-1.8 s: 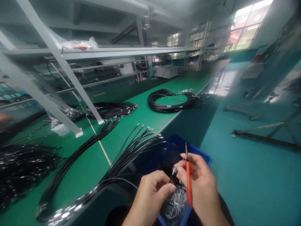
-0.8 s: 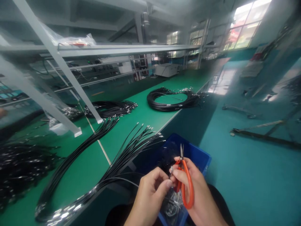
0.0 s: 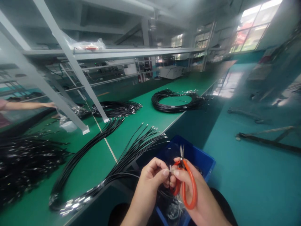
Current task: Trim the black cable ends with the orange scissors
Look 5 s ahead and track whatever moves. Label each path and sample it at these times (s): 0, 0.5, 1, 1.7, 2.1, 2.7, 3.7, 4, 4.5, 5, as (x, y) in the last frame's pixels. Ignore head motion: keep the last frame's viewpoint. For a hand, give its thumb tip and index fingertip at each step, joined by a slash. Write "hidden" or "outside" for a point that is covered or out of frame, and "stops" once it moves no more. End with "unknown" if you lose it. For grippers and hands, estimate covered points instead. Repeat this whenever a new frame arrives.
orange-handled scissors: (186, 176) (185, 175) (186, 173) (181, 177) (183, 178) (178, 186) (180, 185) (180, 184) (188, 173) (183, 175)
black cable: (170, 173) (163, 167) (168, 168) (169, 169) (167, 166) (165, 164) (165, 164) (166, 163) (172, 167) (170, 170)
left hand: (169, 169)/(167, 172) (161, 169)/(165, 169) (172, 175)/(170, 178) (172, 174)/(170, 178) (168, 170)/(167, 174) (166, 167)/(167, 168) (167, 167)/(167, 169) (167, 167)/(168, 169) (170, 173)/(172, 176) (170, 172)/(171, 177)
right hand: (175, 168)/(177, 161) (175, 166)/(177, 160) (175, 163)/(177, 158) (173, 167)/(175, 159) (177, 170)/(179, 163) (165, 185)/(166, 182) (167, 182)/(169, 184) (167, 181)/(169, 183) (175, 164)/(181, 157) (172, 169)/(177, 160)

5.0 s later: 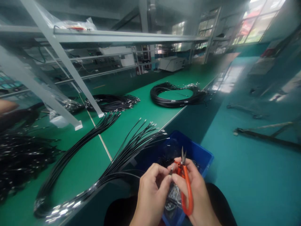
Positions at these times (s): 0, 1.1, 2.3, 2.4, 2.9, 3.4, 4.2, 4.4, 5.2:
orange-handled scissors: (185, 180) (186, 182) (185, 189) (185, 189) (184, 188) (184, 195) (184, 188) (183, 193) (198, 178)
black cable: (170, 173) (172, 172) (162, 170) (161, 170) (162, 170) (160, 169) (160, 170) (159, 170) (173, 193)
left hand: (170, 175)/(171, 180) (170, 175)/(172, 181) (164, 173)/(162, 177) (164, 172)/(162, 177) (164, 173)/(163, 178) (163, 171)/(161, 174) (162, 171)/(161, 175) (162, 171)/(161, 176) (170, 184)/(172, 185)
right hand: (173, 172)/(178, 161) (175, 168)/(181, 162) (178, 188)/(173, 197) (178, 187)/(173, 197) (173, 186)/(173, 194) (173, 207)/(170, 197) (173, 185)/(170, 189) (170, 199)/(170, 192) (188, 174)/(184, 166)

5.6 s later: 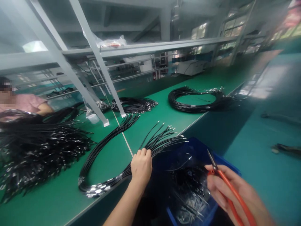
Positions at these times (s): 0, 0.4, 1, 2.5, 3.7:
orange-handled scissors: (225, 183) (244, 183) (233, 187) (206, 184) (206, 181)
black cable: (153, 153) (160, 144) (208, 183) (192, 171) (188, 173)
left hand: (149, 156)/(151, 158) (150, 150)/(153, 150) (199, 179)/(200, 182) (195, 174)/(192, 178) (189, 180)/(190, 180)
right hand: (213, 177)/(210, 168) (231, 169)/(226, 164) (217, 173)/(217, 166) (195, 173)/(200, 165) (195, 170)/(196, 165)

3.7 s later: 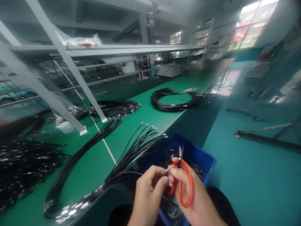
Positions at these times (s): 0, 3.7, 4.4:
orange-handled scissors: (182, 175) (191, 180) (175, 182)
right hand: (173, 167)/(174, 162) (180, 172)/(186, 160) (171, 174)/(171, 163)

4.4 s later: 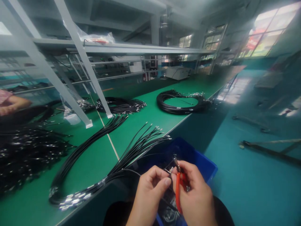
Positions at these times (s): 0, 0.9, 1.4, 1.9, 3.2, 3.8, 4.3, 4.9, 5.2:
orange-handled scissors: (179, 183) (181, 178) (182, 174) (182, 182) (176, 192) (175, 191) (180, 194) (178, 187) (184, 187)
black cable: (169, 174) (162, 168) (168, 170) (166, 169) (163, 167) (165, 166) (163, 166) (167, 166) (169, 165)
left hand: (173, 179)/(170, 183) (164, 169)/(162, 170) (170, 174)/(167, 176) (167, 172)/(165, 174) (162, 169)/(162, 169) (164, 169)/(165, 170) (164, 168)/(163, 169) (166, 168)/(168, 171) (168, 168)/(171, 169)

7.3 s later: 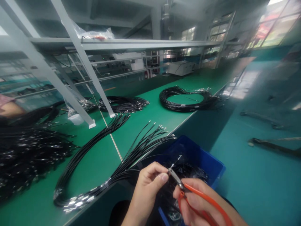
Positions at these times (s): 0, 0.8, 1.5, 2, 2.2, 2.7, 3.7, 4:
orange-handled scissors: (193, 196) (194, 199) (191, 195) (193, 188) (194, 186) (191, 183) (187, 192) (186, 195)
black cable: (170, 170) (169, 171) (169, 171) (167, 170) (170, 172) (173, 175) (164, 171) (164, 171)
left hand: (168, 175)/(169, 176) (169, 176)/(169, 178) (168, 174)/(169, 178) (166, 174)/(167, 178) (170, 175)/(169, 180) (174, 175)/(174, 183) (163, 173)/(164, 181) (163, 173)/(164, 181)
right hand: (191, 195)/(177, 193) (191, 197)/(180, 201) (182, 198)/(178, 199) unknown

